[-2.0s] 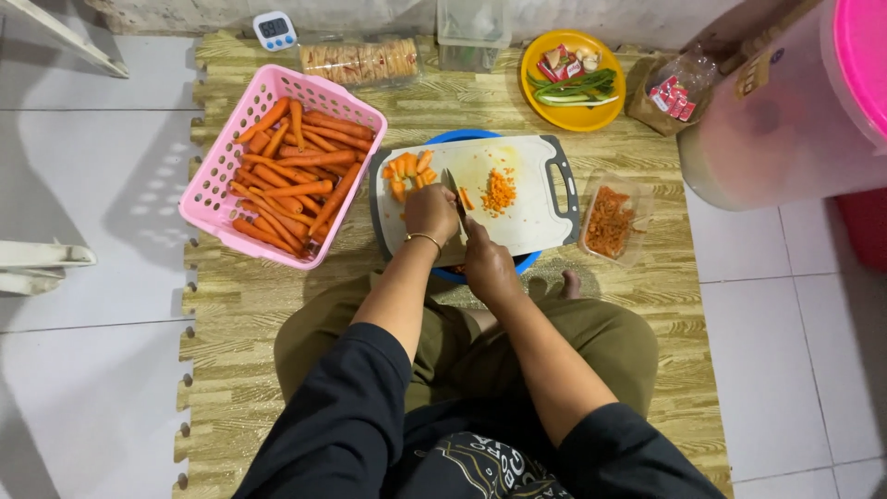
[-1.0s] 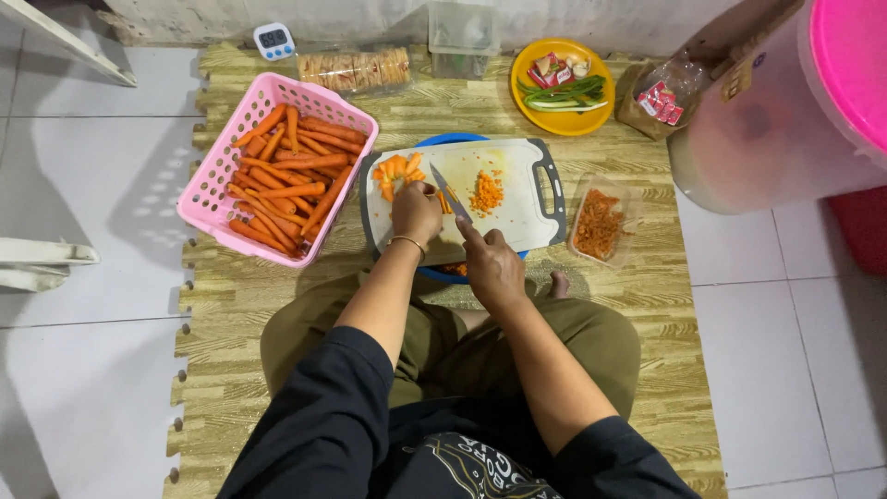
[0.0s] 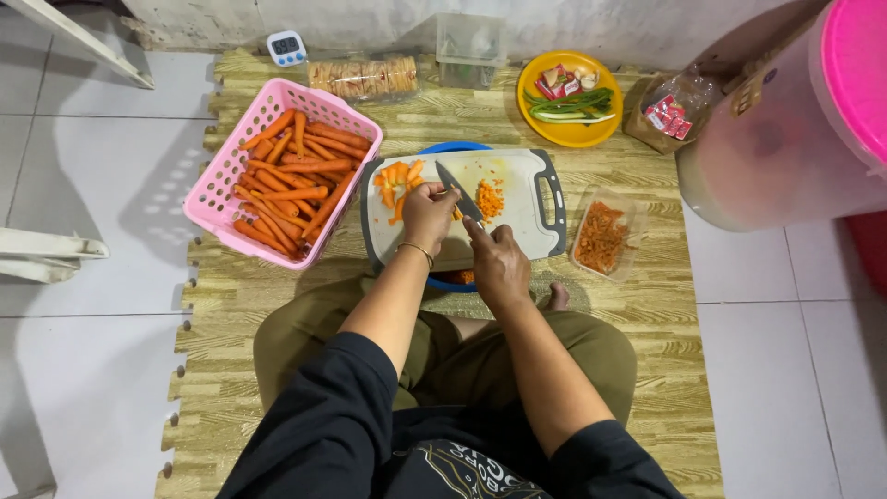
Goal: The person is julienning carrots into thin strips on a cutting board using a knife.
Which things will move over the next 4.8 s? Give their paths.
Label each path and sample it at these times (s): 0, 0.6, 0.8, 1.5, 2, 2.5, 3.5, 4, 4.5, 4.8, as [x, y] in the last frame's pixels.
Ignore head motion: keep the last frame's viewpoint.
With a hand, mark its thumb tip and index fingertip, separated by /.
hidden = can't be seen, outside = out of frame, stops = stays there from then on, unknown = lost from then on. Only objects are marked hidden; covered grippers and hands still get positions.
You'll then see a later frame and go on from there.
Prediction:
left hand: [457, 192]/[449, 190] [445, 205]/[434, 208] [454, 210]/[444, 206] [440, 217]/[444, 187] [441, 218]/[441, 197] [447, 214]/[441, 189] [433, 200]/[437, 189] [450, 212]/[451, 208] [447, 207]/[453, 204] [445, 205]/[452, 203]
right hand: [473, 243]/[465, 220] [480, 241]/[482, 216] [479, 242]/[482, 216] [473, 251]/[475, 223] stops

